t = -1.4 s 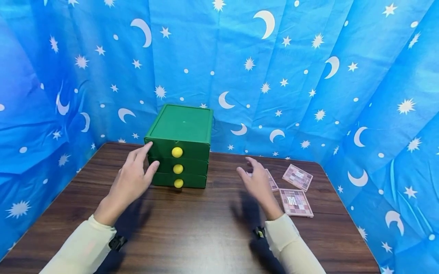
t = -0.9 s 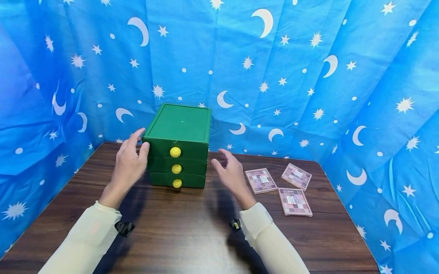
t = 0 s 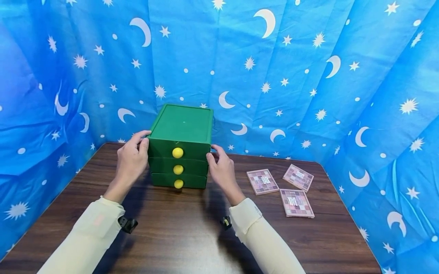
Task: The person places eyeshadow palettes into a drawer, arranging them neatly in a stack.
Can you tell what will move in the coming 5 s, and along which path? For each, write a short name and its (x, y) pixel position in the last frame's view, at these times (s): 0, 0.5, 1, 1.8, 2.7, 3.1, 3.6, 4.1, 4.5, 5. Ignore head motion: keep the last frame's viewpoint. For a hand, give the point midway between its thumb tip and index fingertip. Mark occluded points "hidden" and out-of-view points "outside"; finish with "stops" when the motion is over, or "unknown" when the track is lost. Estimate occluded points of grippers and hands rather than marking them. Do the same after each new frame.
green three-drawer cabinet: (180, 144) (185, 144) (200, 147) (223, 149) stops
green drawer with yellow knob: (178, 150) (183, 150) (199, 152) (224, 154) (223, 154) (223, 154) (223, 160) (223, 168) stops
left hand: (141, 133) (146, 134) (162, 136) (189, 138) stops
right hand: (201, 148) (204, 148) (220, 149) (243, 153) (218, 154) (214, 156) (213, 166) (213, 183) (225, 180) (263, 160)

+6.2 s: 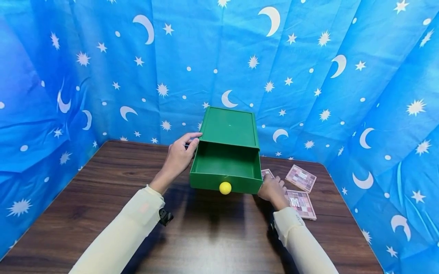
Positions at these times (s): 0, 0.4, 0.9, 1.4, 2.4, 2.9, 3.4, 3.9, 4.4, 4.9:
pink eyeshadow palette: (266, 178) (267, 175) (274, 153) (259, 147) (222, 170) stops
pink eyeshadow palette: (300, 205) (300, 205) (300, 205) (300, 205) (300, 205) (296, 205) (295, 203) (293, 193) (289, 181) (286, 167)
right hand: (251, 182) (255, 176) (266, 156) (253, 150) (262, 160) (281, 191) (281, 202) (282, 193) (277, 177) (276, 165)

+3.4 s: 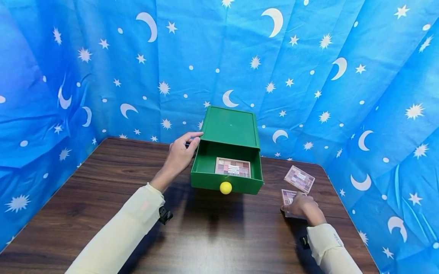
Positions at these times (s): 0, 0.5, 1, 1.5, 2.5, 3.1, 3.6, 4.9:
pink eyeshadow palette: (295, 203) (293, 193) (289, 181) (287, 167) (256, 156) (237, 158) (233, 166) (233, 166)
right hand: (280, 202) (281, 193) (277, 177) (276, 166) (248, 158) (231, 160) (254, 151) (285, 172)

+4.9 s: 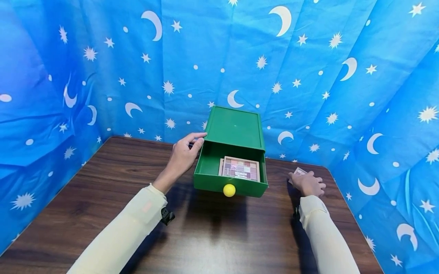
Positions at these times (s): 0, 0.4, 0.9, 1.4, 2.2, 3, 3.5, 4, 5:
pink eyeshadow palette: (302, 176) (304, 177) (304, 176) (298, 174) (287, 157) (249, 160) (240, 166) stops
right hand: (290, 174) (291, 179) (289, 176) (284, 172) (277, 158) (245, 162) (239, 162) (230, 179) (219, 188)

